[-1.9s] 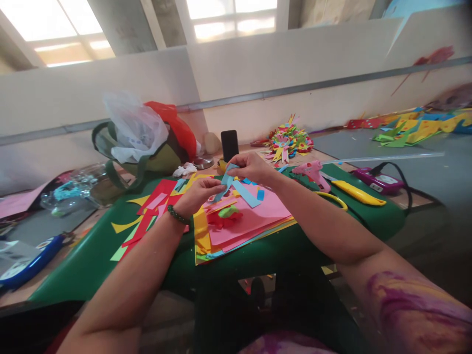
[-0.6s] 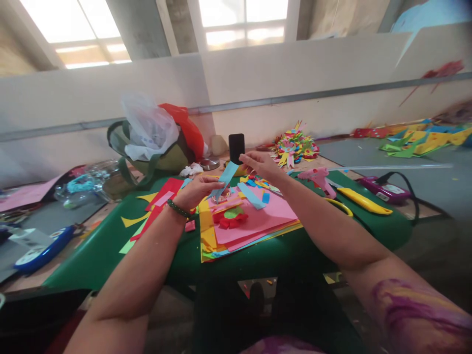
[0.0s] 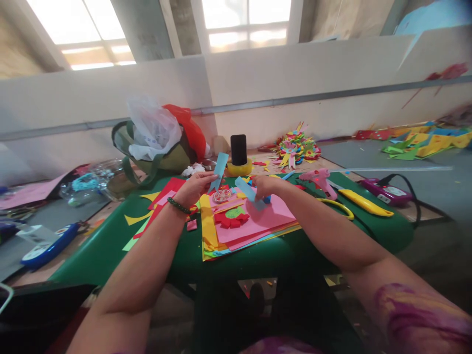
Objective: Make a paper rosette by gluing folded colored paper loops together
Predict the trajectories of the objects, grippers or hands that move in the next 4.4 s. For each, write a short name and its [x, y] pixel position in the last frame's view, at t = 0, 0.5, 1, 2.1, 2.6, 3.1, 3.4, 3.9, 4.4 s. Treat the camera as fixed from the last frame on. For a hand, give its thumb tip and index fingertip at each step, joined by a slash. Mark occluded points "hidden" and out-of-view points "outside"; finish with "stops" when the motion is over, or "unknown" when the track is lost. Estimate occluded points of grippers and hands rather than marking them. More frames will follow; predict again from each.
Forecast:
light blue paper strip: [219, 171] [215, 165] [206, 213] stops
light blue paper strip: [249, 192] [237, 169] [200, 157] [239, 172] [224, 165] [223, 174] [223, 171] [230, 175] [227, 173]
left hand: [221, 177]/[220, 178] [217, 171]/[218, 170] [207, 163]/[208, 167] [234, 184]/[235, 187] [228, 168]/[227, 170] [226, 170]/[222, 174] [232, 176]/[226, 178] [235, 178]/[233, 179] [232, 173]/[228, 179]
right hand: [254, 207]/[255, 193] [239, 176]/[247, 179] [215, 180]/[216, 174] [237, 172]/[239, 163] [233, 167]/[243, 165] [234, 178]/[226, 176] [226, 182]/[229, 185] [229, 181]/[245, 186] [227, 183]/[237, 177]

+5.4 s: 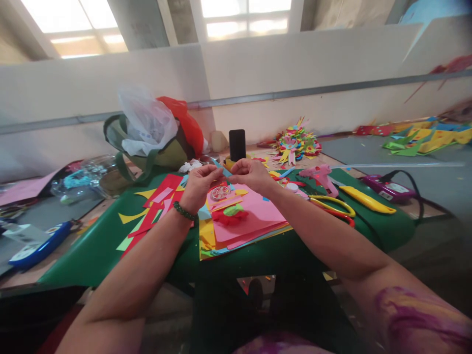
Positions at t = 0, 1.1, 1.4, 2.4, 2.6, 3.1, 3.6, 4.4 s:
light blue paper strip: [222, 169] [223, 170] [223, 172] [227, 176] [227, 177] [227, 172] [230, 175] [228, 176]
left hand: [229, 169]/[219, 174] [226, 170]/[217, 173] [226, 170]/[218, 174] [228, 175]/[224, 176] [229, 175]/[224, 175] [230, 172]/[225, 174] [233, 175]/[228, 178] [231, 176]/[224, 180]
right hand: [225, 181]/[231, 174] [228, 179]/[234, 172] [230, 183]/[231, 174] [234, 178]/[229, 182] [234, 179]/[228, 182] [227, 183]/[236, 175] [228, 186]/[236, 175] [228, 182]/[227, 183]

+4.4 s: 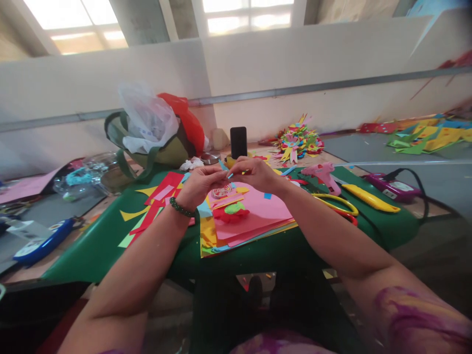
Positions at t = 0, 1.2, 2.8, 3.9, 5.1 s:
light blue paper strip: [229, 174] [229, 169] [224, 166] stops
scissors with red and yellow handles: [322, 202] [322, 202] hidden [261, 185] [262, 188]
left hand: [233, 174]/[226, 177] [236, 171]/[232, 177] [229, 166]/[219, 170] [224, 161]/[215, 167] [228, 164]/[218, 168]
right hand: [229, 180]/[229, 181] [229, 177]/[235, 170] unknown

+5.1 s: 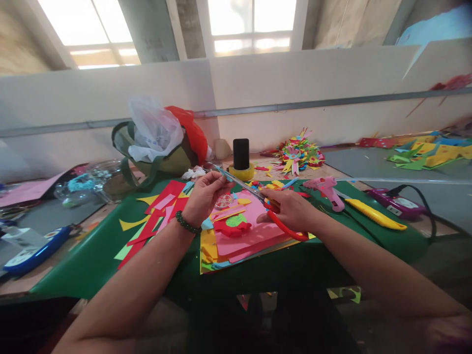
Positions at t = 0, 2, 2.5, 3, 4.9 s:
scissors with red and yellow handles: [265, 202] [335, 201] [268, 198] [266, 198] hidden
right hand: [252, 217]/[257, 198] [323, 216]/[316, 193] [257, 221]/[257, 190] [254, 220]/[259, 193] unknown

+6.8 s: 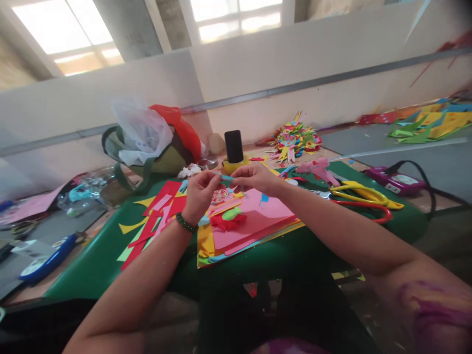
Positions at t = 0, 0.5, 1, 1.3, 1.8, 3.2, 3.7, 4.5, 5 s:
light blue paper strip: [226, 178] [232, 195] [232, 201] [232, 197] [231, 195] [235, 182] [228, 192] [236, 182] [237, 185]
left hand: [227, 174]/[219, 182] [218, 167]/[227, 180] [238, 188]/[237, 193] [240, 193]/[235, 194] [239, 192]/[234, 194] [242, 193]/[234, 187] [239, 185]/[233, 190] [236, 197]/[230, 193] [236, 191]/[237, 188]
right hand: [225, 185]/[229, 182] [238, 184]/[241, 183] [236, 189]/[236, 190] [234, 183]/[234, 181] [233, 173]/[234, 175] [233, 179]/[233, 164] [229, 181]/[230, 163] [239, 165]/[242, 152] [236, 173]/[237, 158]

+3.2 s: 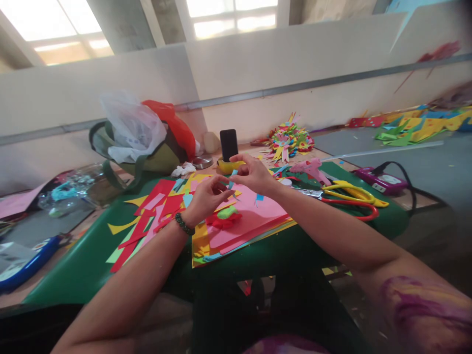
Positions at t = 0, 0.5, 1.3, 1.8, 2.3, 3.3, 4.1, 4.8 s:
light blue paper strip: [231, 181] [224, 191] [233, 181] [233, 184] [221, 187] [190, 173] [212, 184] [219, 195]
narrow forked yellow paper strip: [221, 207] [221, 207] [221, 207] [221, 207] [220, 207] [219, 206] [270, 199] [268, 209]
left hand: [238, 192]/[230, 186] [235, 184]/[229, 188] [232, 196]/[226, 192] [232, 190]/[233, 187] [228, 181]/[226, 189] [196, 164]/[191, 170] [212, 187]/[209, 193] [216, 208]/[220, 198]
right hand: [229, 178]/[229, 163] [225, 179]/[226, 161] [235, 164]/[238, 151] [232, 172]/[234, 156] [245, 152]/[247, 146] [231, 199]/[228, 196] [265, 186]/[262, 186] [229, 206]/[226, 195]

